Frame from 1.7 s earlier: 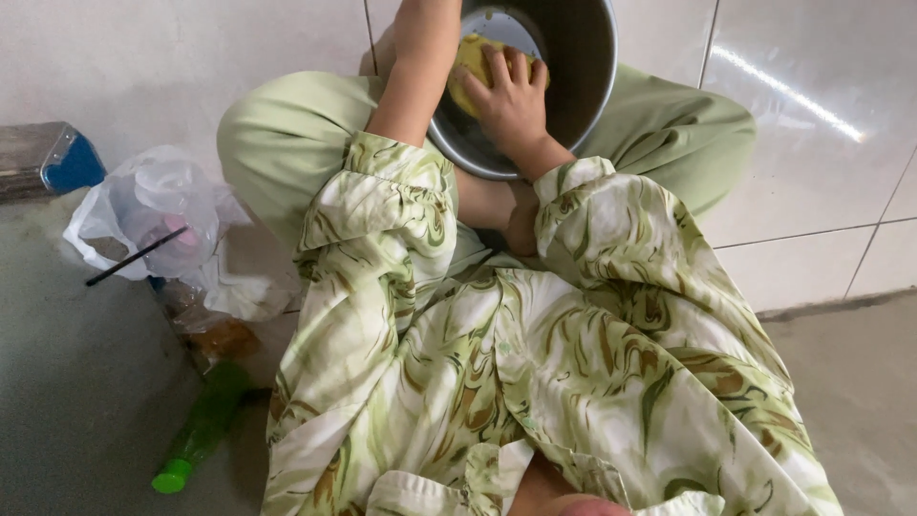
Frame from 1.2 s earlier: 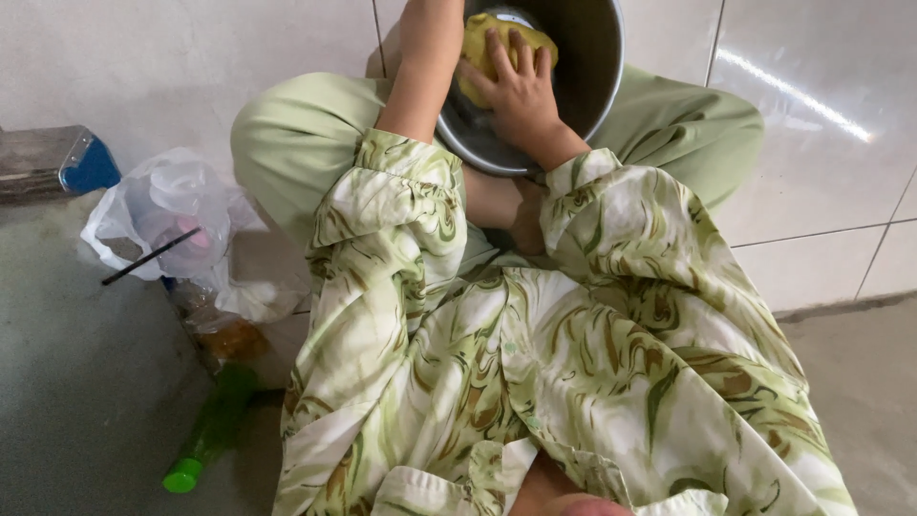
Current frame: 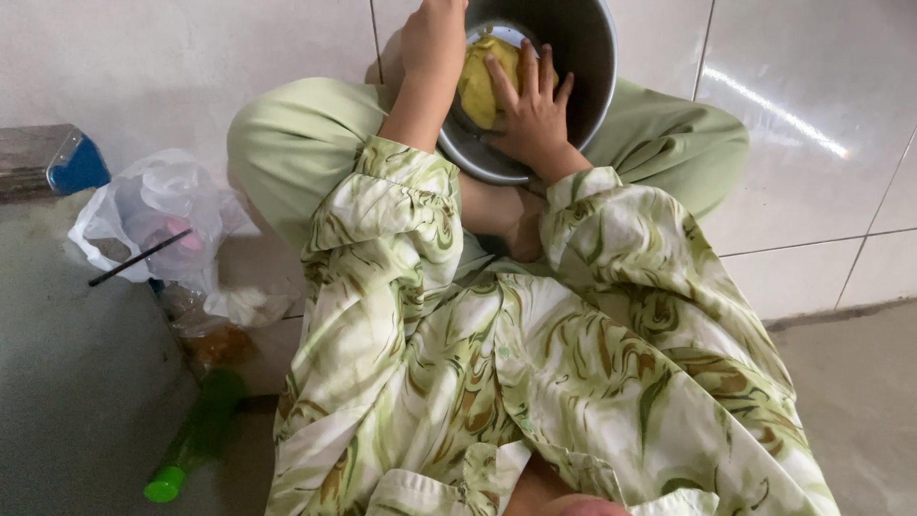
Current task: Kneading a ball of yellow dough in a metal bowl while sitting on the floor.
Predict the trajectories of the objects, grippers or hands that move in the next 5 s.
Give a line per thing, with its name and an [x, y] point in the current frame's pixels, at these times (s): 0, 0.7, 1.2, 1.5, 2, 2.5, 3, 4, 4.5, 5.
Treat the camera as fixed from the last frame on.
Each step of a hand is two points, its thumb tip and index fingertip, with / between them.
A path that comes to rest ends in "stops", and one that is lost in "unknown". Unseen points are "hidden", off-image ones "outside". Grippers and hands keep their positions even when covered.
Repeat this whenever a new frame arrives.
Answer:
yellow dough ball: [490, 83] [491, 79] [518, 91] [514, 109] [495, 91] [510, 109] [491, 85] [494, 103] [506, 71] [497, 69]
left hand: [460, 8]/[459, 3] [460, 1]/outside [456, 1]/outside [455, 1]/outside outside [455, 0]/outside [457, 0]/outside [450, 1]/outside [451, 0]/outside outside
right hand: [492, 133]/[488, 56] [479, 101]/[484, 14] [500, 127]/[505, 41] [485, 128]/[498, 75] [482, 46]/[501, 42] [508, 109]/[530, 72] [473, 83]/[495, 35] [518, 140]/[513, 72] [481, 81]/[525, 25] [492, 52]/[527, 37]

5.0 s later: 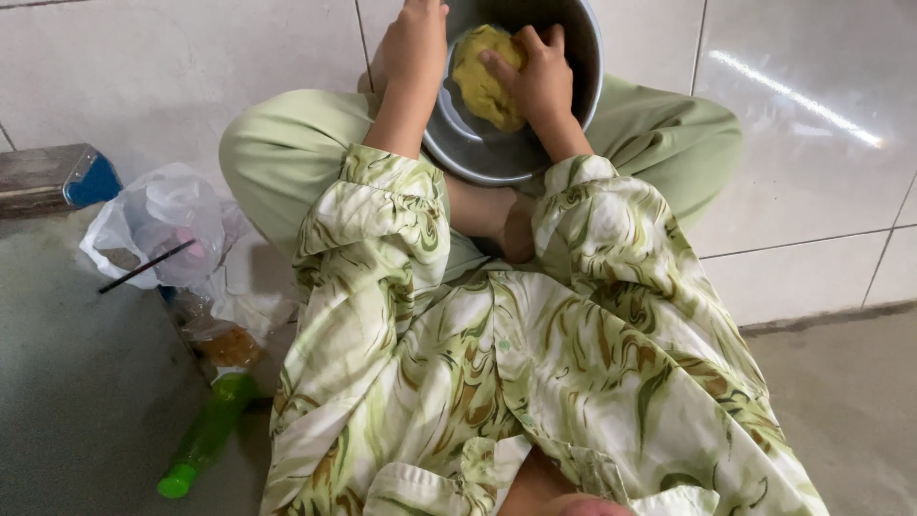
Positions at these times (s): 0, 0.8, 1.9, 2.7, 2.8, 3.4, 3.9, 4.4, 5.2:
yellow dough ball: [490, 77] [489, 87] [483, 72] [492, 69] [497, 71] [482, 66] [494, 100] [488, 84] [476, 81]
left hand: [441, 9]/[436, 1] [440, 16]/outside [438, 13]/outside [443, 12]/outside [443, 12]/[439, 1] [441, 9]/outside [442, 9]/outside [437, 10]/outside [437, 10]/[431, 6]
right hand: [484, 61]/[519, 44] [511, 136]/[514, 48] [487, 38]/[501, 33] [492, 130]/[500, 49] [485, 124]/[478, 47] [477, 88]/[478, 43] [508, 122]/[514, 56] [492, 42]/[501, 28] [470, 58]/[486, 28]

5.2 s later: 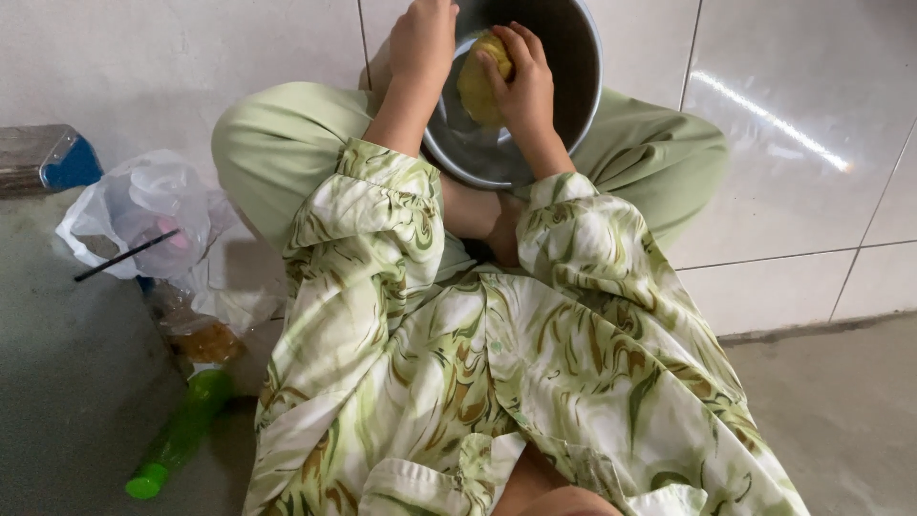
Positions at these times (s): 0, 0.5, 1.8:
yellow dough ball: [486, 80] [489, 89] [477, 61]
left hand: [450, 8]/[443, 3] [446, 14]/outside [446, 9]/outside
right hand: [481, 57]/[498, 28] [495, 57]/[496, 46] [464, 104]/[509, 46]

